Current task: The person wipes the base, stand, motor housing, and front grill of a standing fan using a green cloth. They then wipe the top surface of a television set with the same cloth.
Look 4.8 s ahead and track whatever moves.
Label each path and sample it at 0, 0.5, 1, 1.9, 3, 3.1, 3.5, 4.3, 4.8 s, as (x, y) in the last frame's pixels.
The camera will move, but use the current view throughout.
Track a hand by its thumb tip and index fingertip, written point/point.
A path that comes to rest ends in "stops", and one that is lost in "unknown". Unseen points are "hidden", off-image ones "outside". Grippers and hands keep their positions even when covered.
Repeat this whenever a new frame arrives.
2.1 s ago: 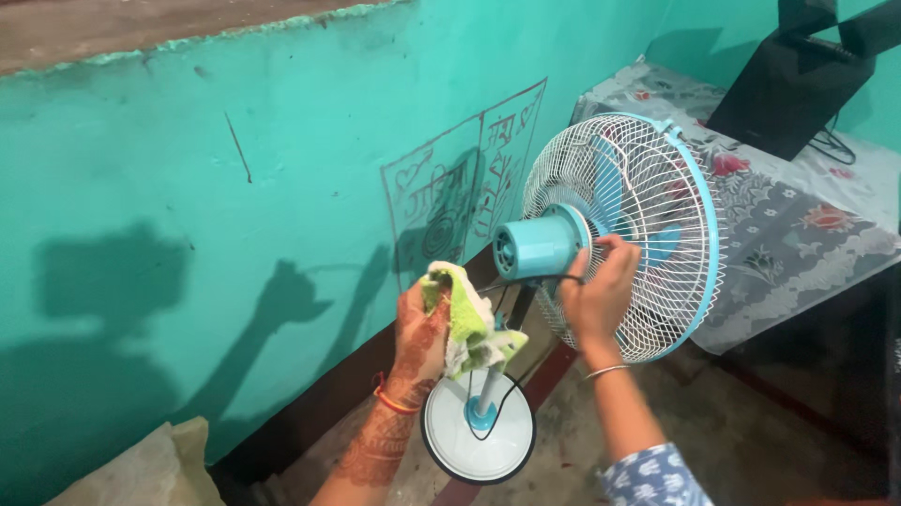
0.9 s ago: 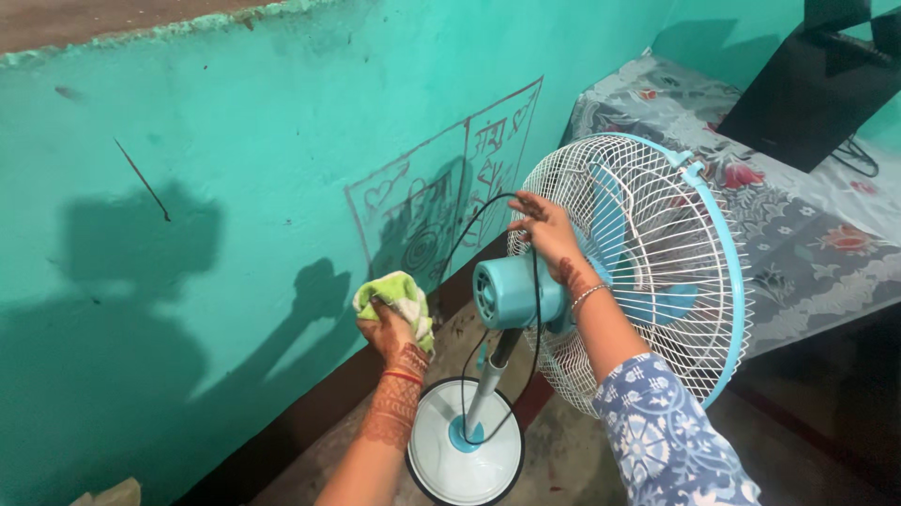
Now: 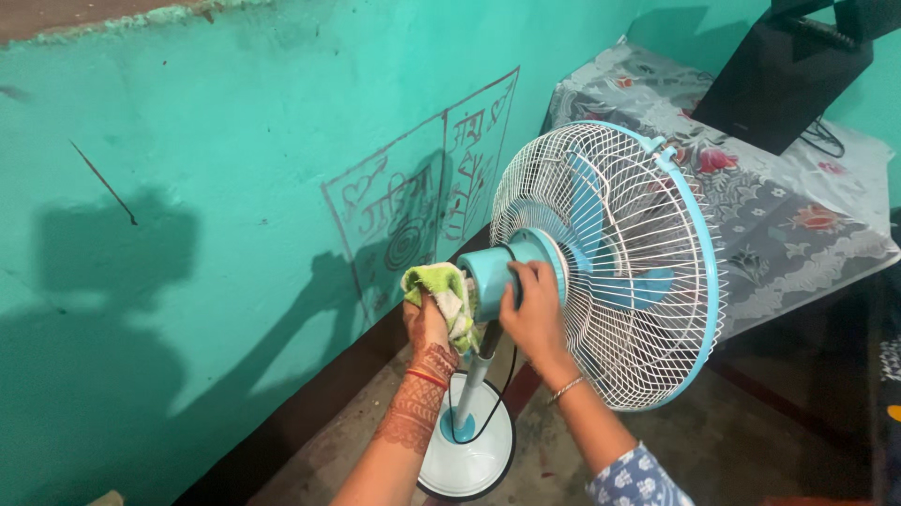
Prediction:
green and white cloth: (445, 298) (446, 298) (441, 296) (443, 303) outside hidden hidden hidden hidden
black fan power cord: (515, 281) (529, 269) (523, 282) (522, 335) outside outside hidden hidden hidden
left hand: (422, 282)/(429, 274) (421, 281)/(428, 274) (414, 278)/(420, 270) (404, 285)/(427, 266) outside unknown
right hand: (508, 288)/(514, 264) (518, 265)/(523, 255) (510, 235)/(508, 228) (508, 274)/(509, 245) unknown

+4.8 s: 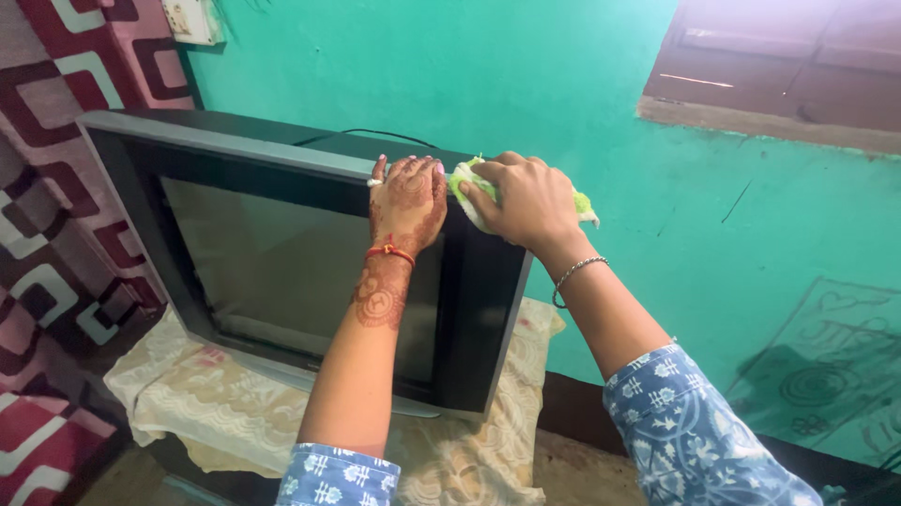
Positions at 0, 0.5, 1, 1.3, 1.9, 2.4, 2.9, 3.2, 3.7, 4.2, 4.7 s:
green and white cloth: (514, 194) (513, 195) (512, 198) (497, 203) (454, 204) (428, 199) (418, 195) (370, 168) (424, 123) (520, 144) (510, 176)
left hand: (439, 171)/(437, 167) (440, 171)/(438, 170) (368, 169)/(377, 156) (356, 170)/(363, 159) (354, 173)/(361, 162) (389, 174)/(399, 162) (387, 180)/(394, 183) (372, 141)/(372, 105) (415, 161)/(416, 94) (496, 182)/(517, 134) (562, 204)/(585, 175)
right hand: (462, 185)/(476, 171) (460, 181)/(475, 172) (454, 170)/(479, 163) (440, 174)/(467, 168) (391, 181)/(412, 177) (368, 171)/(387, 167) (361, 176)/(369, 155) (363, 140)/(382, 102) (452, 122)/(446, 101) (561, 163)/(564, 136) (587, 161)/(595, 140)

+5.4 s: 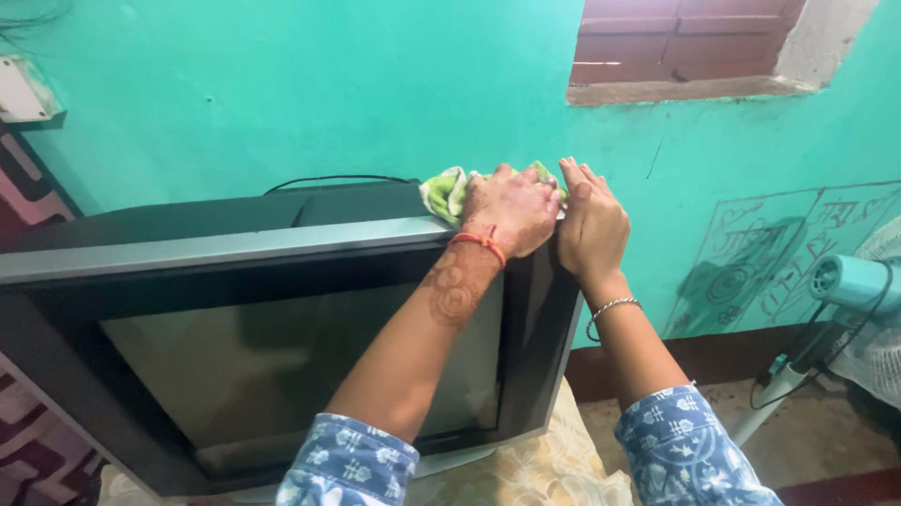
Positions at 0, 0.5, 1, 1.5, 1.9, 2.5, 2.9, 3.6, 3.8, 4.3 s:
green and white cloth: (481, 193) (431, 198) (386, 204) (365, 207) (346, 210) (325, 213) (313, 217) (272, 216) (271, 216) (229, 221)
left hand: (553, 201)/(545, 195) (503, 206)/(499, 208) (465, 202)/(459, 200) (448, 211)/(441, 213) (426, 212)/(426, 208) (405, 219)/(407, 204) (395, 226)/(398, 207) (358, 228)/(365, 221) (356, 224)/(364, 216) (325, 224)/(329, 223)
right hand: (584, 181)/(560, 163) (515, 173)/(514, 160) (510, 190)/(512, 187) (459, 179)/(472, 174) (472, 196)/(477, 187) (439, 195)/(453, 187) (458, 199)/(474, 192) (410, 210)/(412, 195) (412, 210)/(416, 195) (354, 203)/(371, 195)

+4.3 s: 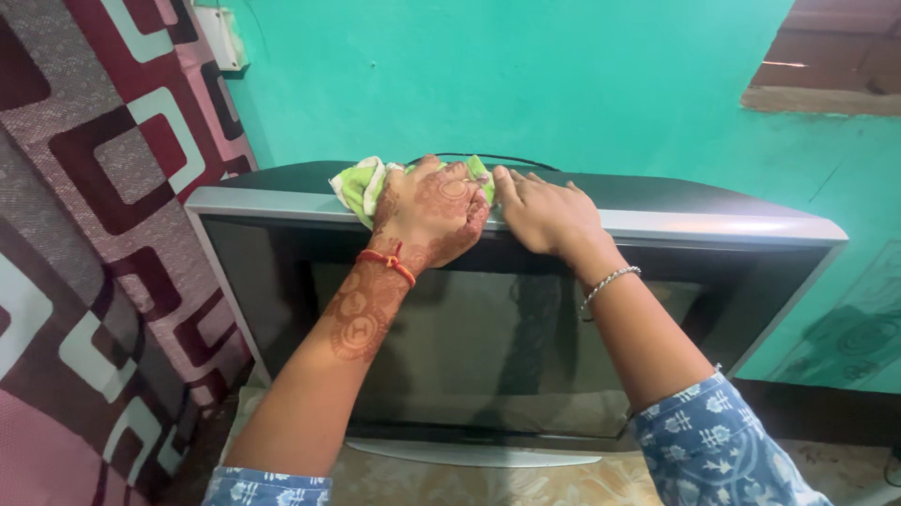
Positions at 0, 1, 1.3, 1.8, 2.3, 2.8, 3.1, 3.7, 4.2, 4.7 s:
green and white cloth: (394, 187) (336, 176) (317, 175) (296, 179) (274, 180) (257, 185) (255, 183) (258, 189) (245, 186) (214, 218)
left hand: (478, 198)/(476, 197) (415, 193)/(414, 195) (394, 193)/(395, 197) (372, 198)/(368, 207) (355, 193)/(351, 193) (337, 192)/(338, 191) (333, 191)/(339, 181) (326, 177)/(328, 172) (257, 182)/(264, 190) (244, 179)/(248, 178)
right hand: (503, 179)/(511, 174) (466, 180)/(474, 171) (467, 182)/(470, 172) (478, 186)/(481, 175) (438, 186)/(449, 173) (443, 190)/(454, 186) (453, 188)/(463, 181) (472, 192)/(479, 188) (427, 198)/(438, 201) (418, 203)/(428, 193)

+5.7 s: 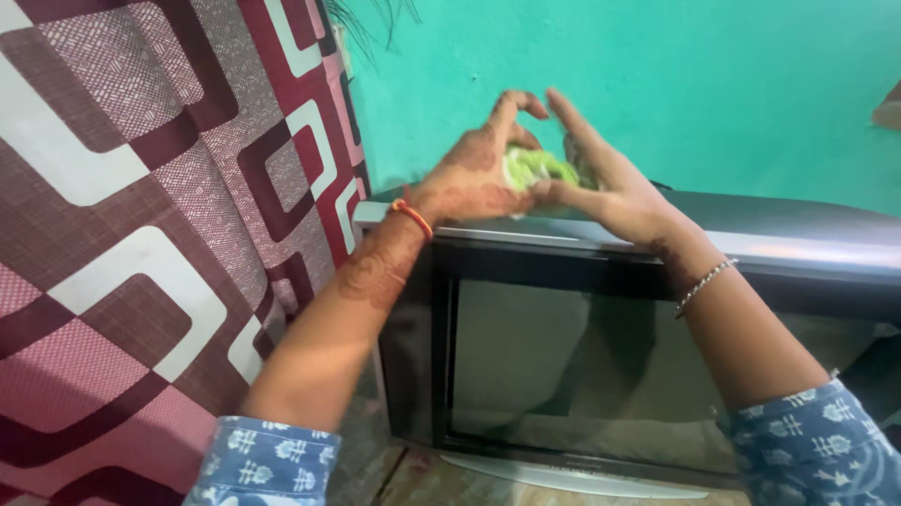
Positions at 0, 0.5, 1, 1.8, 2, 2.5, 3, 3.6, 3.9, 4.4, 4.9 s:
green and white cloth: (536, 173) (487, 193) (456, 207) (417, 212) (421, 204) (435, 177) (431, 176) (435, 192) (428, 180) (479, 185) (518, 186)
left hand: (548, 200)/(539, 110) (470, 202)/(466, 164) (384, 164)/(383, 131) (358, 145)/(341, 121) (360, 148)/(348, 128) (358, 149)/(342, 130) (359, 149)/(338, 130) (391, 177)/(385, 197) (384, 174)/(379, 191) stops
right hand: (538, 192)/(558, 87) (486, 213)/(485, 162) (453, 215)/(416, 188) (393, 206)/(378, 202) (396, 197)/(387, 197) (418, 178)/(412, 139) (425, 202)/(410, 181) (418, 208)/(398, 191) (415, 190)/(393, 175) (460, 180)/(453, 177) (501, 180)/(501, 179)

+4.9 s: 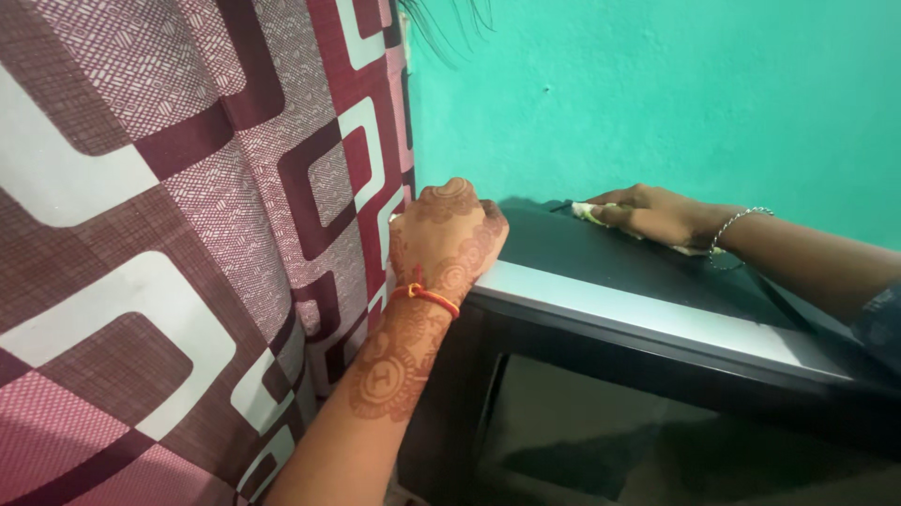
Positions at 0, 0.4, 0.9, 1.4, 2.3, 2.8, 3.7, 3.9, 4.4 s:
green and white cloth: (608, 218) (633, 219) (657, 240) (636, 251) (636, 229) (641, 229) (816, 303) (799, 297) (744, 267)
left hand: (479, 203)/(466, 216) (479, 199)/(462, 212) (478, 198)/(458, 207) (492, 204)/(474, 217) (495, 212)/(478, 227) (500, 213)/(483, 230) (500, 225)/(485, 237) (503, 225)/(490, 241) (564, 235)/(549, 246)
right hand: (593, 211)/(584, 208) (614, 212)/(618, 209) (651, 244)/(621, 203) (639, 286)/(595, 263) (632, 237)/(610, 231) (648, 227)/(625, 224) (802, 329)/(764, 307) (794, 321)/(758, 301) (737, 283)/(717, 270)

